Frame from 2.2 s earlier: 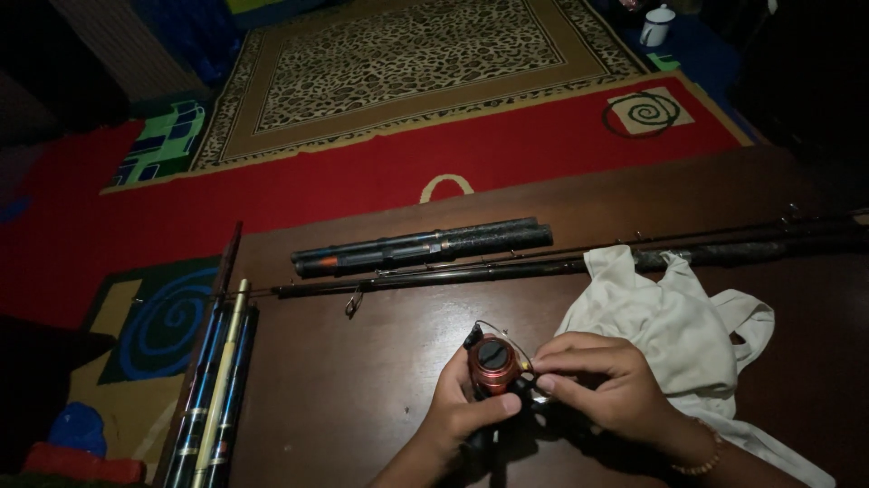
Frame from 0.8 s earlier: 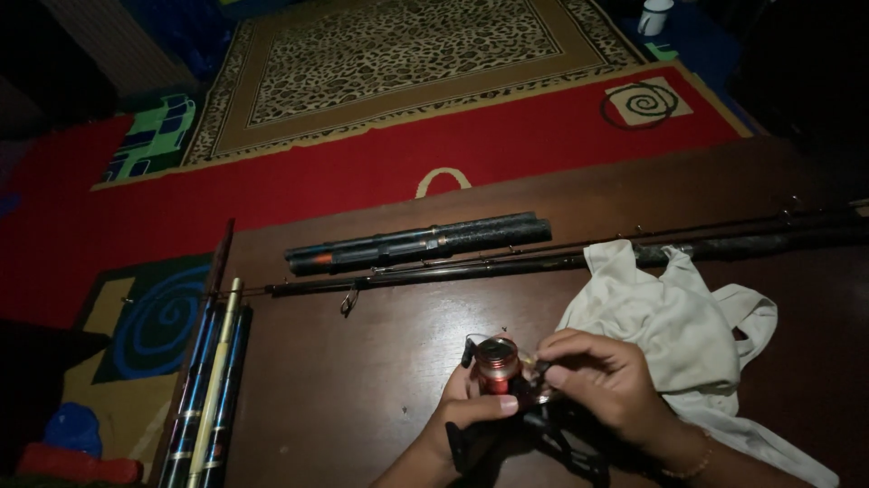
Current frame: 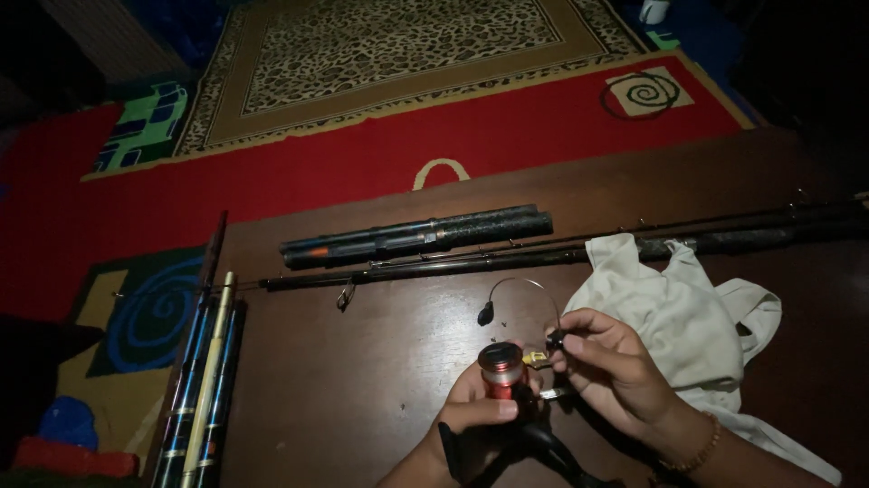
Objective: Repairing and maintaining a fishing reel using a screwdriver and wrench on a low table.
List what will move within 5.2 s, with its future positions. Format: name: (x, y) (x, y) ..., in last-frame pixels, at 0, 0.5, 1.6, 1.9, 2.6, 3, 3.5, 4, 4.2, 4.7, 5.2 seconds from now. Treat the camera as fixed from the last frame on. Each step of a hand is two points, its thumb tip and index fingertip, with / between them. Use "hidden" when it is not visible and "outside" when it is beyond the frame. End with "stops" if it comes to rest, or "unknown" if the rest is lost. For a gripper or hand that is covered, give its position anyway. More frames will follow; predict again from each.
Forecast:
red and black spinning fishing reel: (505, 396) (506, 402) (505, 401) (501, 396) (498, 396) (499, 394) (499, 391) (507, 397) (519, 418) (539, 426) (539, 426)
curved bail wire with black ends: (524, 287) (529, 283) (516, 360) (511, 355) (498, 383) (496, 384) (494, 377) (505, 383) hidden hidden hidden
left hand: (508, 411)/(525, 351) (507, 417)/(535, 349) (509, 417)/(525, 357) (508, 412)/(511, 345) (536, 428)/(499, 334) (528, 421)/(499, 335) (532, 418)/(501, 334) (535, 426)/(491, 333) (549, 448)/(500, 344) (535, 404)/(518, 377) (533, 395)/(523, 376)
right hand: (572, 347)/(560, 325) (576, 346)/(564, 323) (561, 401)/(554, 386) (559, 398)/(551, 377) (549, 405)/(544, 387) (547, 409)/(544, 391) (544, 405)/(536, 380) (557, 408)/(538, 378) (579, 407)/(548, 364) (567, 454)/(533, 405) (550, 435)/(534, 406)

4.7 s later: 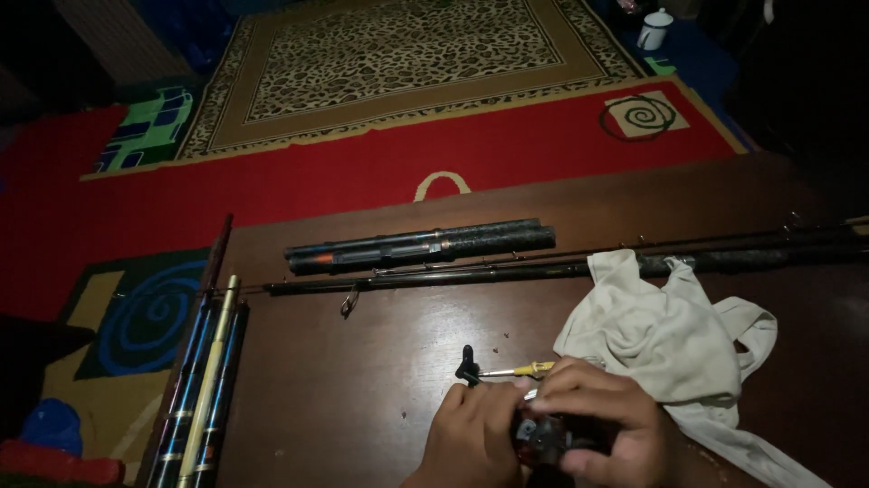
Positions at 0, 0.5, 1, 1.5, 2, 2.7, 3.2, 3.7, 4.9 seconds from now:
red and black spinning fishing reel: (540, 436) (540, 437) (538, 431) (536, 433) (536, 440) (525, 456) (508, 429) (464, 386) (437, 354)
curved bail wire with black ends: hidden hidden hidden hidden hidden hidden hidden (445, 357) (412, 323)
left hand: (535, 414)/(520, 387) (534, 405)/(525, 386) (526, 400)/(519, 379) (532, 401)/(518, 388) (545, 444)/(514, 372) (536, 458)/(505, 352) (528, 481)/(501, 343) (475, 407)/(475, 333) (442, 352)/(441, 317)
right hand: (569, 465)/(536, 416) (550, 446)/(535, 417) (542, 438)/(537, 412) (558, 435)/(534, 412) (553, 427)/(534, 405) (548, 424)/(514, 417) (542, 404)/(488, 356) (558, 357)/(537, 326) (503, 350)/(483, 337)

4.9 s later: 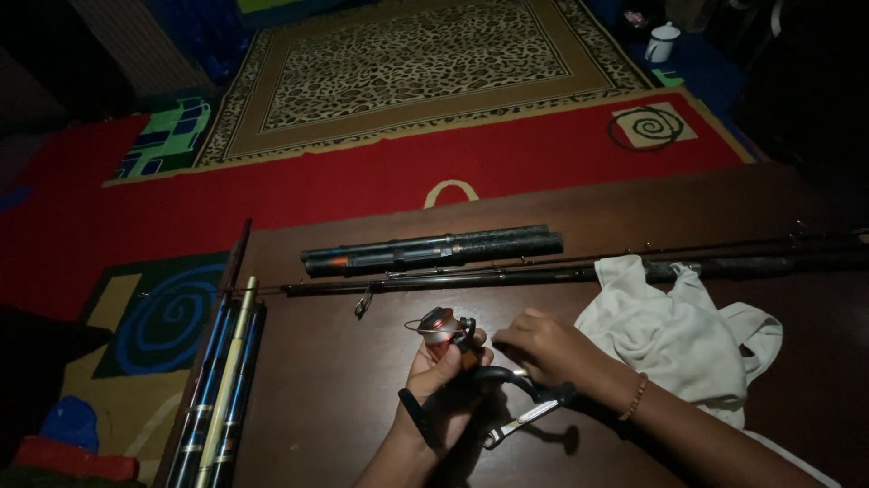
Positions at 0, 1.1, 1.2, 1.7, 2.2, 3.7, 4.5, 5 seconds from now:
red and black spinning fishing reel: (452, 358) (478, 377) (481, 380) (487, 387) (488, 386) (495, 388) (510, 390) (519, 386)
curved bail wire with black ends: (428, 327) (459, 349) (467, 354) (468, 380) (467, 378) (489, 402) (507, 393) (518, 390)
left hand: (457, 355)/(456, 321) (493, 384)/(478, 331) (504, 390)/(485, 335) (509, 398)/(494, 333) (500, 400)/(490, 336) (535, 397)/(464, 349) (467, 358)/(499, 340) (480, 360)/(521, 347)
right hand: (516, 354)/(496, 341) (536, 397)/(531, 393) (532, 404)/(531, 401) (532, 397)/(529, 399) (536, 405)/(536, 395) (553, 387)/(544, 384) (545, 364)/(542, 355) (551, 352)/(547, 346)

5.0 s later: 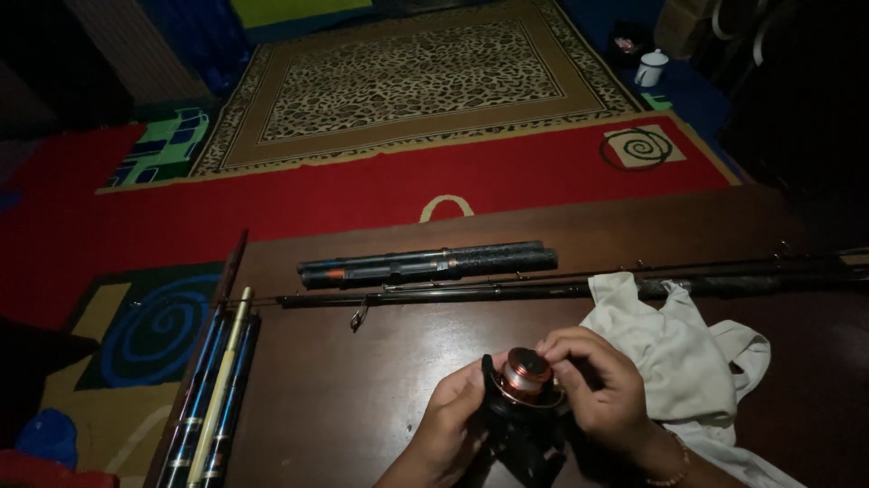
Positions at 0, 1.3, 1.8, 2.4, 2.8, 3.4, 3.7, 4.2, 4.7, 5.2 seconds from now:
red and black spinning fishing reel: (521, 399) (514, 400) (510, 402) (496, 407) (489, 408) (483, 406) (483, 405) (480, 401) stops
curved bail wire with black ends: (520, 403) (516, 392) (508, 404) (497, 408) (491, 410) (487, 411) (485, 410) (480, 404) stops
left hand: (484, 372)/(523, 360) (473, 381)/(512, 358) (467, 384)/(512, 364) (467, 402)/(463, 390) (463, 395)/(460, 388) (449, 396)/(455, 379) (450, 386)/(481, 360) (445, 382)/(482, 351) (470, 415)/(452, 382) (460, 402)/(451, 384)
right hand: (553, 365)/(549, 359) (549, 361)/(546, 355) (546, 371)/(548, 363) (539, 390)/(540, 383) (555, 399)/(556, 396) (537, 407)/(535, 409) (534, 408)/(527, 405) (536, 402)/(526, 398) (530, 395)/(515, 393) (533, 396)/(523, 394)

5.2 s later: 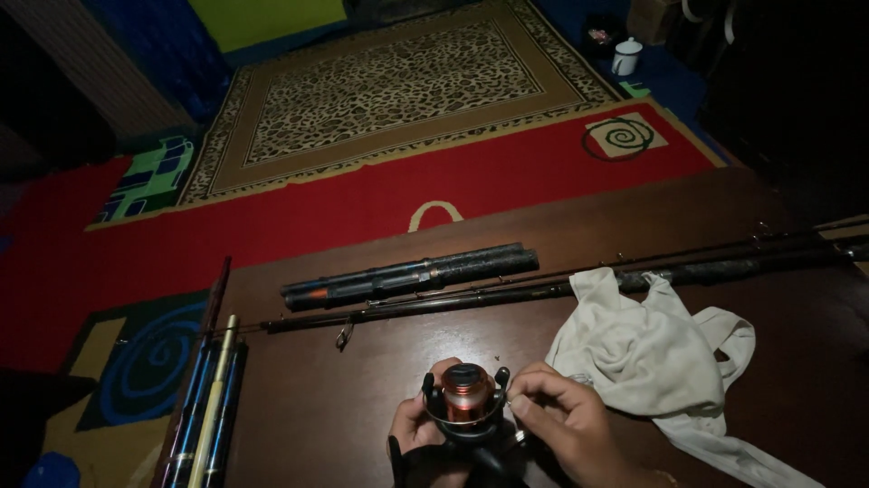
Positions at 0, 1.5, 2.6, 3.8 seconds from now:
red and black spinning fishing reel: (466, 412) (483, 426) (482, 427) (429, 392)
curved bail wire with black ends: (464, 422) (479, 422) (474, 425) (422, 384)
yellow-handled screwdriver: (509, 395) (509, 395) (509, 395) (544, 376)
left hand: (448, 417)/(438, 399) (465, 426)/(460, 395) (456, 439)/(458, 413) (393, 384)/(437, 355)
right hand: (518, 406)/(508, 405) (528, 428)/(524, 430) (526, 428)/(531, 418) (562, 390)/(548, 365)

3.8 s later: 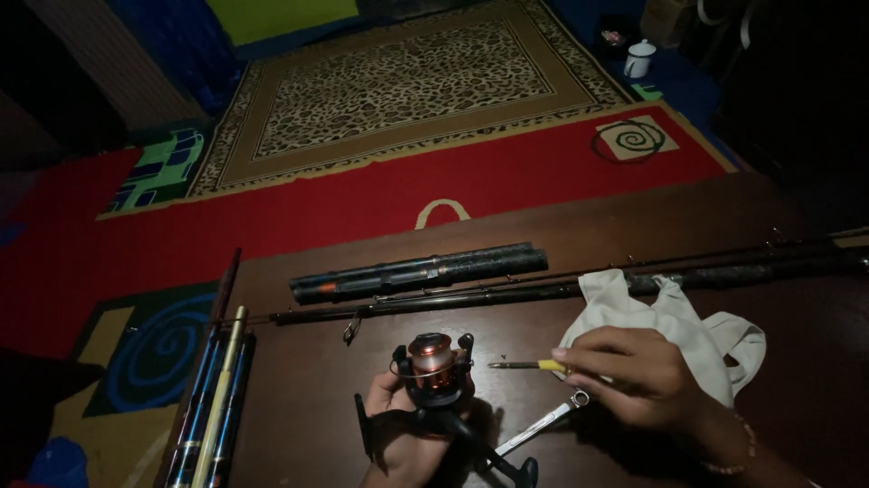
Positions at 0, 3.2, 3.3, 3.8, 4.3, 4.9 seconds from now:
red and black spinning fishing reel: (434, 382) (437, 393) (437, 396) stops
curved bail wire with black ends: (428, 374) (435, 391) (435, 394) (436, 396) (442, 401) (442, 405)
yellow-handled screwdriver: (554, 366) (549, 386) stops
tiny screw: (470, 363) (475, 383) (475, 386) stops
left hand: (400, 373)/(443, 346) (403, 469)/(424, 446) (403, 381)/(426, 359) (403, 386)/(425, 362) (410, 391)/(432, 364) (412, 392)/(434, 367)
right hand: (569, 383)/(556, 357) (570, 396)/(559, 380) (570, 404)/(556, 382) (576, 394)/(552, 386) (569, 390)/(550, 390) (563, 399)/(540, 371)

